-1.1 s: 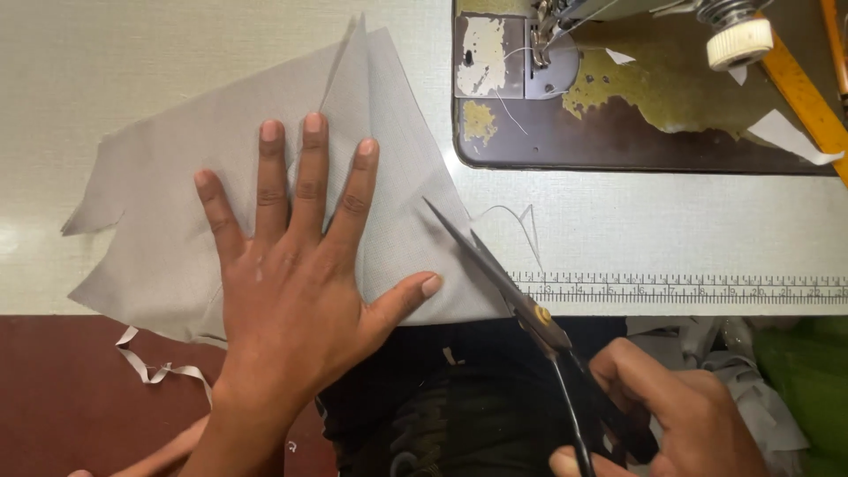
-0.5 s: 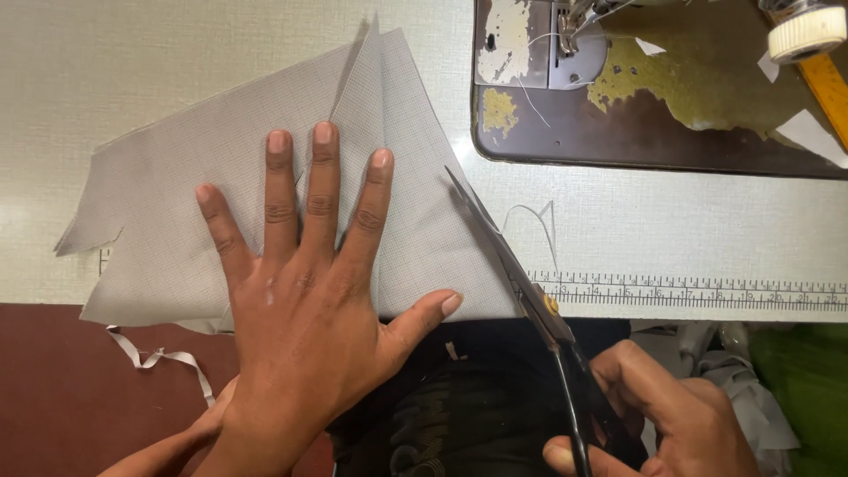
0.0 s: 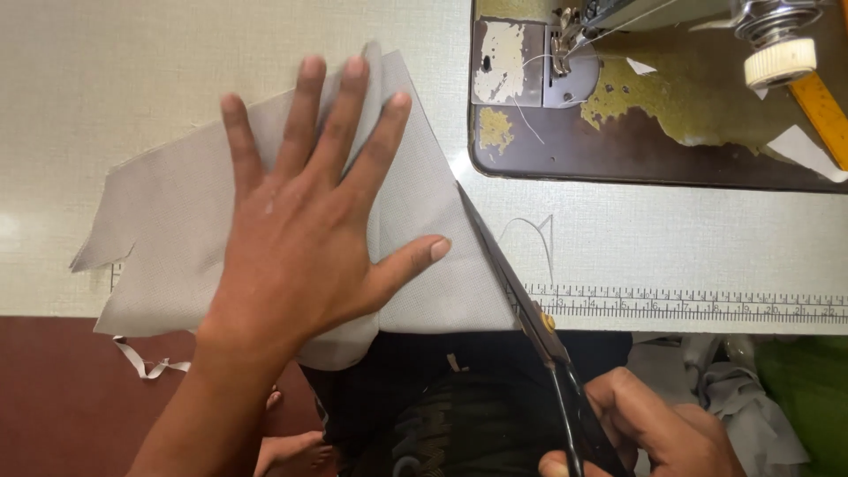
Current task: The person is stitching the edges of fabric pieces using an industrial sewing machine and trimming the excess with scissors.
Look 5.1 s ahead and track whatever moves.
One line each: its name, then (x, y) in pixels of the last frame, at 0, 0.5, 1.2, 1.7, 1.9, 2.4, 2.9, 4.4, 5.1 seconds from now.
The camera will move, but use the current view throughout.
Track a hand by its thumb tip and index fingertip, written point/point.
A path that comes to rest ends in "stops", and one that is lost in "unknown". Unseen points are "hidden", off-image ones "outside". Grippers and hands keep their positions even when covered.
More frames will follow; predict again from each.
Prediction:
grey fabric piece: (311, 219) (316, 223) (332, 241) (338, 249) (342, 251) (351, 258) (360, 262) stops
black-handled tailor's scissors: (543, 326) (538, 315) (539, 315) (539, 313) (540, 313) (536, 306) (549, 321) (511, 270) (534, 261)
left hand: (451, 240)/(405, 93) (464, 261)/(405, 112) (480, 286)/(417, 136) (488, 299)/(421, 150) (490, 305)/(422, 156) (498, 315)/(427, 168) (504, 325)/(432, 180) (507, 333)/(440, 190) (498, 330)/(435, 179)
right hand: (546, 450)/(594, 461) (530, 436)/(599, 439) (531, 435)/(596, 436) (532, 437)/(603, 430) (534, 436)/(595, 433) (531, 427)/(588, 422) (535, 430)/(609, 441) (501, 394)/(582, 392) (526, 389)/(599, 386)

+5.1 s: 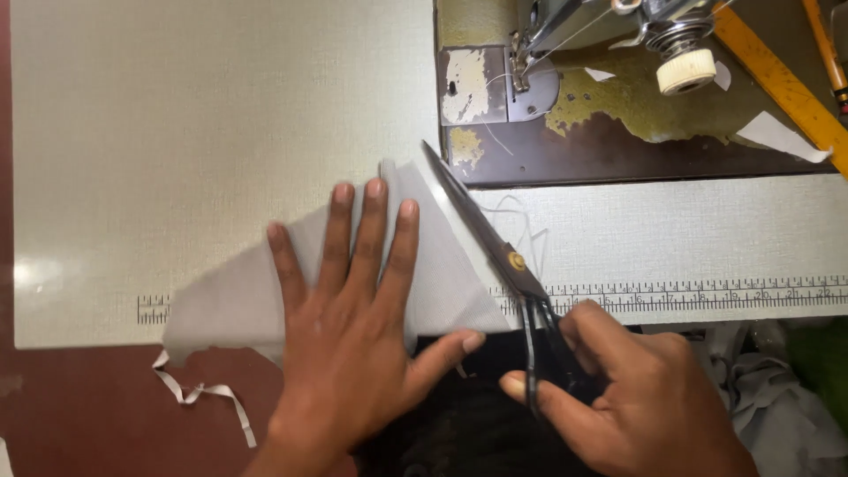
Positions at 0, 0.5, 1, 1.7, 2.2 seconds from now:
grey fabric piece: (344, 276) (287, 179) (253, 167) (223, 197) (165, 277)
black-handled tailor's scissors: (517, 262) hidden hidden (711, 116) (709, 107)
left hand: (479, 329)/(406, 195) outside (196, 205)/(155, 185) (163, 228)/(128, 175) (409, 409)/(370, 329)

